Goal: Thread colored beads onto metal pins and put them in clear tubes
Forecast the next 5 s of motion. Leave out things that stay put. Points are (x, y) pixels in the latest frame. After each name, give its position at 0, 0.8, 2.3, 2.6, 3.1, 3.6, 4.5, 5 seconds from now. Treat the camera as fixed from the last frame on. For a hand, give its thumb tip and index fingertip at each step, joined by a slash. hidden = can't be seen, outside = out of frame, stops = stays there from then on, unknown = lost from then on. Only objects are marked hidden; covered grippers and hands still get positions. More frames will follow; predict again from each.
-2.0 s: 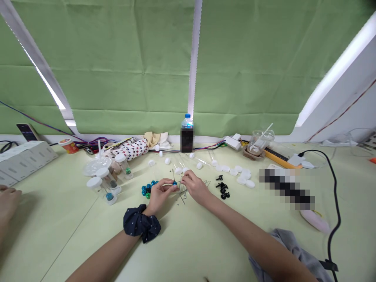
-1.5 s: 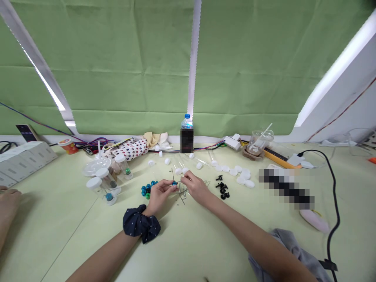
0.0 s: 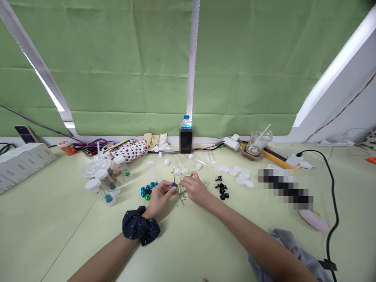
small black plastic base: hidden hidden hidden hidden hidden hidden (219, 178) (213, 169)
right hand: (189, 184)/(182, 189) (189, 178)/(189, 182) (191, 180)/(191, 183) (192, 180)/(191, 184) (194, 179)/(194, 181) (224, 174)/(220, 173) (224, 177)/(221, 176) (215, 169)/(216, 169)

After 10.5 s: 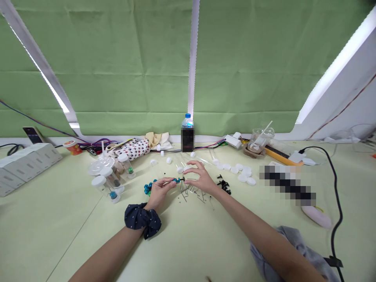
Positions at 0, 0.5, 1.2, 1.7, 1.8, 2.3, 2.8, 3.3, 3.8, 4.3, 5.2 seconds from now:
right hand: (185, 182)/(184, 175) (184, 183)/(183, 178) (184, 180)/(183, 180) (184, 180)/(184, 182) (184, 180)/(184, 183) (185, 179)/(183, 182) (185, 185)/(185, 178) (184, 183)/(184, 180) (184, 182)/(184, 180) (184, 180)/(184, 183) (184, 184)/(184, 179)

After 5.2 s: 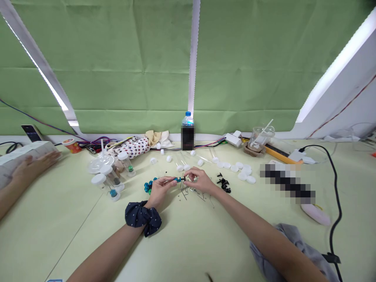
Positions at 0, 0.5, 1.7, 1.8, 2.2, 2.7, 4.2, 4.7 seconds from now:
teal bead on metal pin: (179, 179) (178, 180) (178, 180) (178, 180) (178, 180) (179, 180) (188, 180) (195, 202)
small black plastic base: (184, 179) (183, 179) (184, 180) (184, 179) (182, 179) (183, 180) (193, 178) (200, 200)
left hand: (176, 182)/(175, 179) (176, 183)/(175, 179) (176, 183)/(175, 179) (176, 182)/(175, 179) (176, 183)/(175, 179) (177, 183)/(176, 179) (186, 184)/(184, 178) (193, 209)/(191, 200)
right hand: (184, 183)/(184, 177) (184, 181)/(183, 179) (184, 183)/(184, 178) (184, 183)/(183, 178) (185, 181)/(184, 181) (185, 178)/(190, 187) (196, 179)/(193, 175) (203, 201)/(200, 197)

